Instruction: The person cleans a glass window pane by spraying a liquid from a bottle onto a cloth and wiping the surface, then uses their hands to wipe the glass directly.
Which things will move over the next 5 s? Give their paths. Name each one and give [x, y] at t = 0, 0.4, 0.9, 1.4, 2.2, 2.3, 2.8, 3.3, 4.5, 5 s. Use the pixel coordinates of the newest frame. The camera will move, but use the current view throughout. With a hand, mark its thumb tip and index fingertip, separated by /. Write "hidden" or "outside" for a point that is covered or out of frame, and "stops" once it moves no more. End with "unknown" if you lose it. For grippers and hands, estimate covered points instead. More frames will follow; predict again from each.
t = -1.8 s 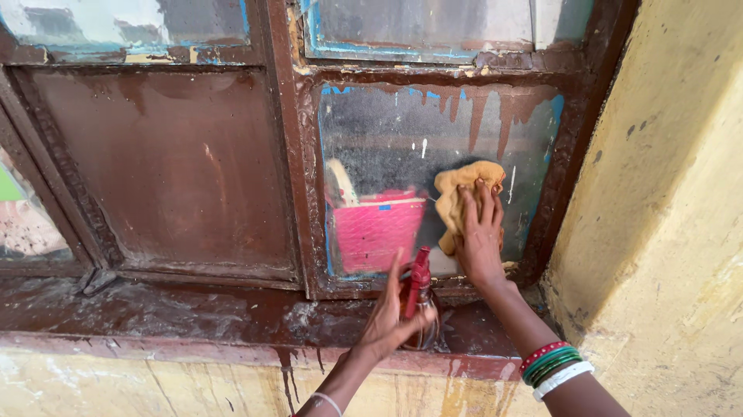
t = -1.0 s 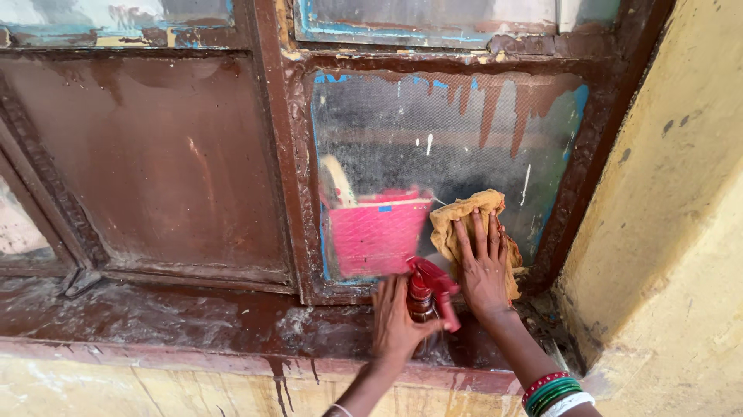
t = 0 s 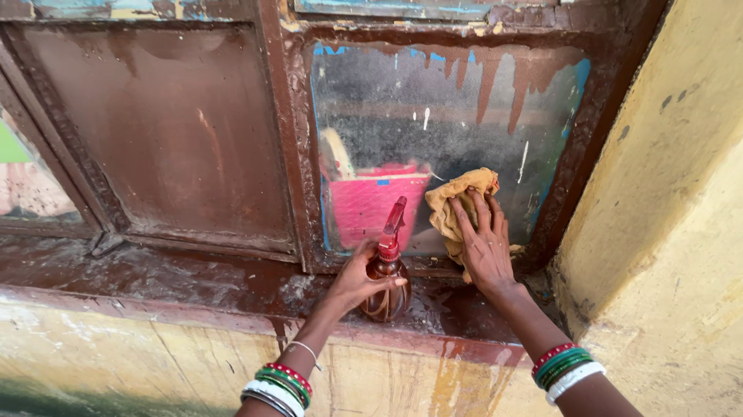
spray bottle with red nozzle: [385, 276] [384, 279] [387, 279] [391, 280] [419, 242] [416, 239] [412, 208] [427, 184] [410, 182] [395, 195]
yellow-orange cloth: [467, 214] [463, 217] [463, 216] [467, 222] [497, 168] [498, 170] [495, 150] [505, 159] [541, 117] [520, 123]
left hand: [406, 285]/[392, 248] [407, 269]/[402, 251] [409, 267]/[404, 255] [411, 264]/[399, 243] [445, 218]/[433, 182] [445, 215]/[439, 200] [445, 182]/[434, 169] [454, 151]/[433, 152] [441, 130]/[412, 146] [434, 151]/[405, 152]
right hand: [471, 236]/[454, 197] [472, 240]/[453, 199] [464, 250]/[450, 204] [463, 251]/[454, 212] [461, 191]/[486, 146] [460, 188]/[487, 144] [471, 146]/[497, 111] [479, 161]/[490, 122] [519, 109]/[551, 57] [487, 103]/[546, 58]

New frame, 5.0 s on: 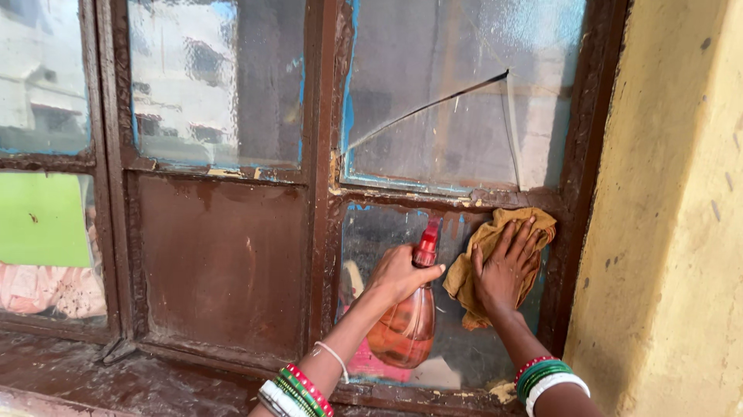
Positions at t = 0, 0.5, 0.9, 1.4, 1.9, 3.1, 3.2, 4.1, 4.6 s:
spray bottle with red nozzle: [409, 303] [462, 302] [480, 303] [411, 296] [383, 306] [367, 369] [371, 369] [395, 329] [348, 324]
yellow-orange cloth: [502, 261] [520, 242] [527, 233] [501, 261] [499, 264] [497, 262] [498, 261] [501, 265] [499, 269]
left hand: [439, 271]/[418, 272] [497, 272]/[470, 271] [521, 274]/[494, 270] [438, 258]/[419, 264] [406, 268]/[389, 276] [396, 357]/[379, 349] [397, 356]/[384, 347] [422, 302]/[399, 303] [364, 287]/[355, 289]

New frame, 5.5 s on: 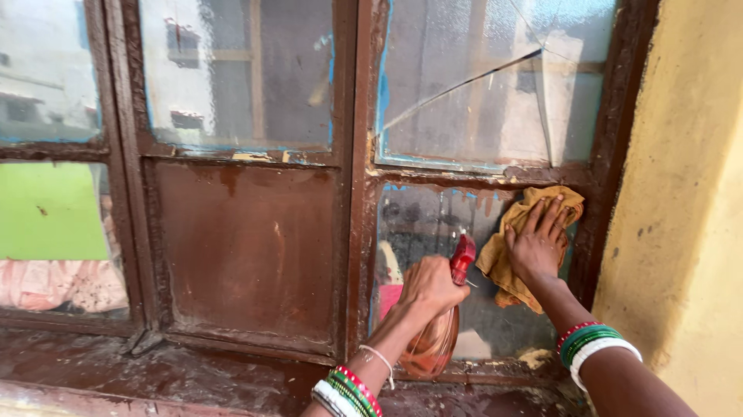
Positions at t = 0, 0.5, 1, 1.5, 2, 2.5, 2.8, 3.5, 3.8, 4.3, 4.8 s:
spray bottle with red nozzle: [435, 317] [473, 308] [526, 315] [523, 330] [526, 323] [505, 359] [448, 369] [401, 379] [397, 384] [372, 367] [351, 355]
yellow-orange cloth: [529, 241] [540, 239] [551, 253] [530, 369] [533, 371] [529, 352] [514, 343] [505, 341] [505, 341] [469, 331] [423, 283]
left hand: [459, 289]/[444, 290] [502, 276]/[487, 276] [566, 294]/[546, 280] [551, 312]/[538, 301] [556, 306]/[542, 295] [535, 344]/[519, 333] [475, 347]/[462, 339] [421, 365]/[411, 356] [412, 371]/[405, 363] [396, 342]/[382, 339] [373, 324]/[357, 328]
right hand: [509, 225]/[546, 198] [510, 225]/[546, 201] [542, 274]/[529, 266] [468, 349]/[488, 315] [473, 343]/[503, 310] [486, 348]/[497, 323] [498, 347]/[500, 323] [495, 345]/[499, 309] [496, 346]/[499, 309] [458, 340]/[447, 307] [405, 290]/[393, 260]

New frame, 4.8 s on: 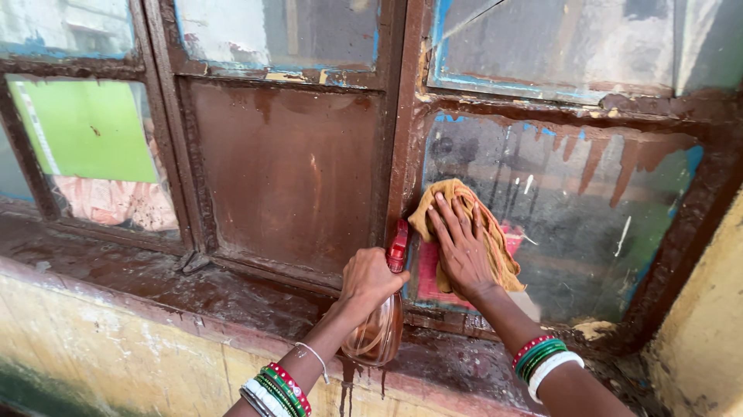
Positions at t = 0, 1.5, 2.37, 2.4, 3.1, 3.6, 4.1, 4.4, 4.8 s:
spray bottle with red nozzle: [378, 303] [394, 306] [396, 362] [397, 362] [378, 311] [329, 293] [325, 289] [323, 283] [323, 283]
yellow-orange cloth: [467, 235] [470, 237] [473, 240] [474, 241] [472, 246] [469, 246] [472, 246] [472, 246] [480, 257]
left hand: [404, 273]/[387, 276] [431, 254]/[398, 264] [432, 319]/[406, 324] [432, 321]/[406, 325] [411, 277]/[390, 276] [354, 263]/[336, 258] [352, 280]/[314, 240] [320, 235]/[304, 213] [424, 250]/[433, 225]
right hand: [445, 241]/[433, 206] [445, 247]/[428, 214] [451, 248]/[428, 218] [451, 248]/[428, 218] [456, 254]/[430, 225] [451, 253]/[430, 226] [452, 256]/[431, 226] [450, 256]/[429, 226] [460, 272]/[435, 242]

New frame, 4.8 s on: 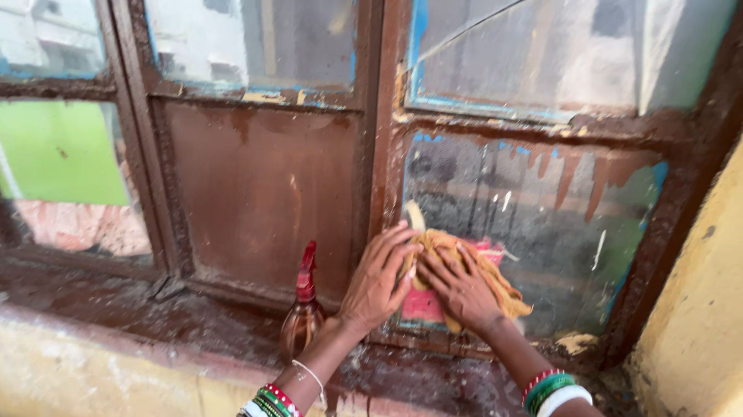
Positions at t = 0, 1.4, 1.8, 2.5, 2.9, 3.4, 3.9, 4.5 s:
yellow-orange cloth: [464, 276] [551, 193] [545, 201] [552, 214] [551, 180] [569, 177] [604, 221] [593, 202]
left hand: [408, 272]/[417, 245] [499, 163]/[511, 125] [493, 164]/[508, 124] [476, 176]/[498, 127] [477, 178]/[499, 128] [519, 159]/[532, 127] [528, 161]/[547, 126] [531, 165]/[551, 129]
right hand: [445, 291]/[419, 261] [504, 197]/[510, 156] [503, 206]/[507, 166] [546, 209]/[525, 169] [526, 172]/[528, 131] [542, 167]/[556, 125] [594, 205]/[617, 172] [581, 191]/[583, 153]

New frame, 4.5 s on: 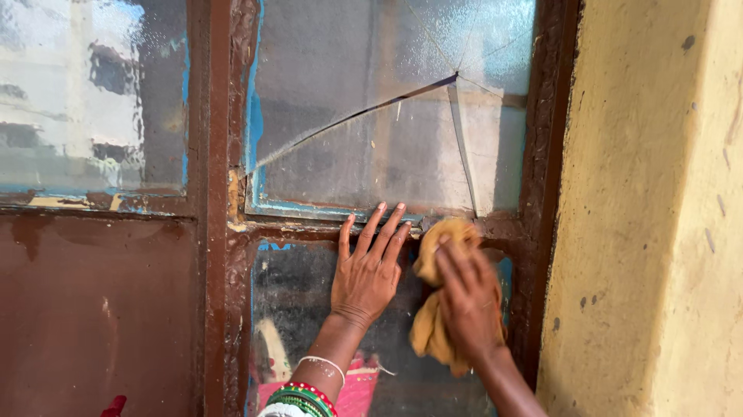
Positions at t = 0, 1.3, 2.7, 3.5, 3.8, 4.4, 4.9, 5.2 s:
yellow-orange cloth: [457, 294] [481, 277] [465, 275] [483, 327] [483, 351] [477, 350] [465, 316] [449, 319]
left hand: [396, 259]/[408, 222] [402, 272]/[414, 223] [407, 276]/[416, 227] [409, 276]/[415, 228] [408, 275]/[418, 227] [362, 284]/[377, 239] stops
right hand: [446, 283]/[440, 245] [469, 264]/[486, 224] [448, 267]/[461, 225] [474, 310]/[491, 273] [472, 340]/[487, 300] [464, 337]/[483, 298] [448, 310]/[459, 267] [421, 321]/[418, 276]

